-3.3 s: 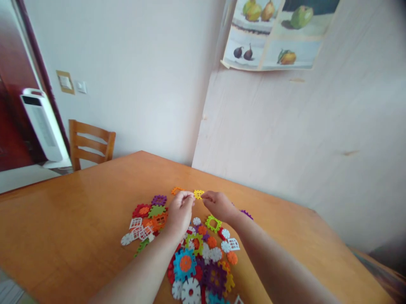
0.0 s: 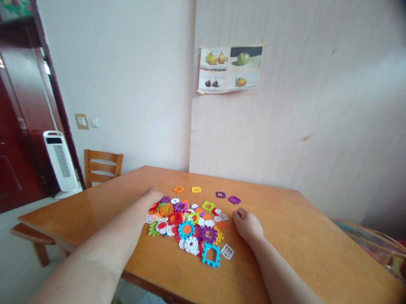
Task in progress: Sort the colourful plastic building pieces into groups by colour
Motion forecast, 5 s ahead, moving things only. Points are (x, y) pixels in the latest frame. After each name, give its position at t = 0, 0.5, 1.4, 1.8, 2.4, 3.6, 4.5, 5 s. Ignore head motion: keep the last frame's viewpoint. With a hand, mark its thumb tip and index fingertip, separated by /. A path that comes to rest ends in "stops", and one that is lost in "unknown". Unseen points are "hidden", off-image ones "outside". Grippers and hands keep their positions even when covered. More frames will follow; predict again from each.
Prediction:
purple square grid piece: (165, 200) (165, 200) (168, 197) (168, 195) (168, 189) (231, 200) stops
left hand: (168, 199)/(164, 198) (167, 201)/(165, 199) (167, 203)/(169, 196) (169, 196)/(170, 192) (170, 191)/(170, 189) (216, 197)/(217, 195) (198, 194)/(200, 193) (185, 211)/(188, 203)

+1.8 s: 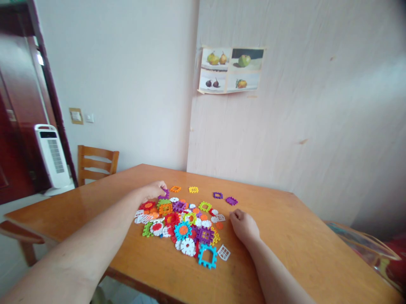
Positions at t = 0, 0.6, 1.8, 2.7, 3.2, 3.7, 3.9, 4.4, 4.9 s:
purple square grid piece: (165, 194) (165, 189) (229, 201) stops
purple square frame piece: (179, 206) (179, 206) (179, 206) (179, 206) (183, 204) (193, 198) (211, 195) (216, 198) (216, 198)
left hand: (166, 196)/(167, 192) (167, 190)/(167, 188) (213, 197)/(214, 196) (195, 194)/(197, 193) (182, 211)/(185, 203) (202, 195)/(196, 198) (215, 191)/(210, 196) (198, 194)/(198, 193) (177, 212)/(182, 204)

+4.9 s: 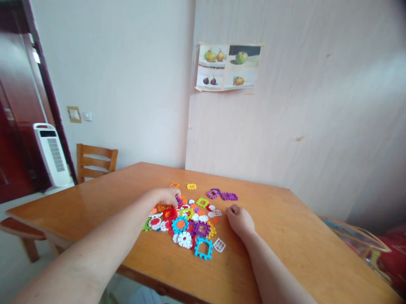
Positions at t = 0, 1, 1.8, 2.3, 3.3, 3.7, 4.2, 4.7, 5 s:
purple toothed piece: (178, 200) hidden (225, 191) stops
lime square frame piece: (202, 203) (202, 203) (202, 203) (202, 203) (193, 189) (164, 185) (160, 186) stops
green solid gear piece: (165, 196) (165, 196) (165, 196) (165, 196) (165, 196) (165, 196) (165, 196) (165, 194) (158, 186)
left hand: (175, 207)/(179, 200) (207, 194)/(204, 193) (226, 197)/(225, 194) (211, 196)/(213, 196) (192, 187)/(192, 186) (166, 183)/(164, 184) (163, 188)/(162, 189) (166, 199)/(164, 193) (158, 184)/(157, 184)

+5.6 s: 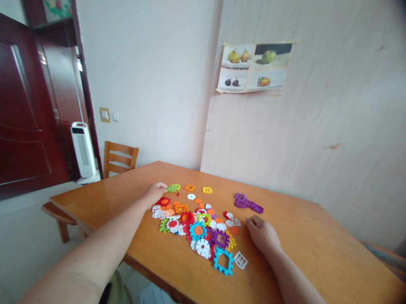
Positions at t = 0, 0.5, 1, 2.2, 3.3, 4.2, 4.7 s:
blue gear piece: (198, 231) (198, 231) (198, 231) (198, 231) (201, 225) (207, 207) (217, 212)
left hand: (166, 189)/(168, 189) (176, 189)/(176, 192) (189, 189)/(190, 190) unknown
right hand: (248, 219)/(250, 230) (248, 219)/(250, 230) (248, 219)/(250, 229) (248, 219)/(248, 228) (248, 219)/(249, 228) (248, 219)/(248, 228) (241, 217)/(238, 219)

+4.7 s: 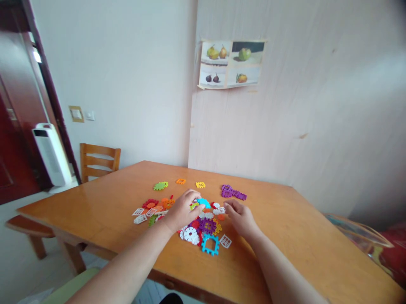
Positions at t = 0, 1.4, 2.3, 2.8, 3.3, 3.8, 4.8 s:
blue gear piece: (203, 203) hidden hidden (238, 230) stops
purple square window piece: (207, 226) (209, 225) (212, 210) (227, 197) (225, 191) (225, 192) hidden
left hand: (202, 206)/(202, 200) (172, 192)/(169, 187) (163, 201)/(155, 201) (162, 201)/(155, 202) (163, 201)/(155, 205) stops
right hand: (225, 205)/(223, 208) (215, 233)/(210, 222) (221, 208)/(220, 216) (237, 200)/(238, 198) (230, 198)/(230, 200) (206, 210)/(205, 207) (200, 212)/(198, 201)

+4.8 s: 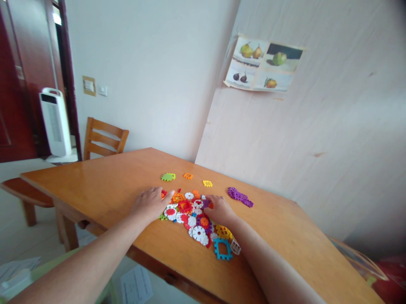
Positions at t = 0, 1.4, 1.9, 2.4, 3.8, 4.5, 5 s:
purple gear piece: (204, 222) (204, 222) (204, 222) (204, 222) (204, 222) (210, 210) (239, 195)
right hand: (207, 210)/(205, 199) (242, 202)/(241, 206) (237, 201)/(235, 196) unknown

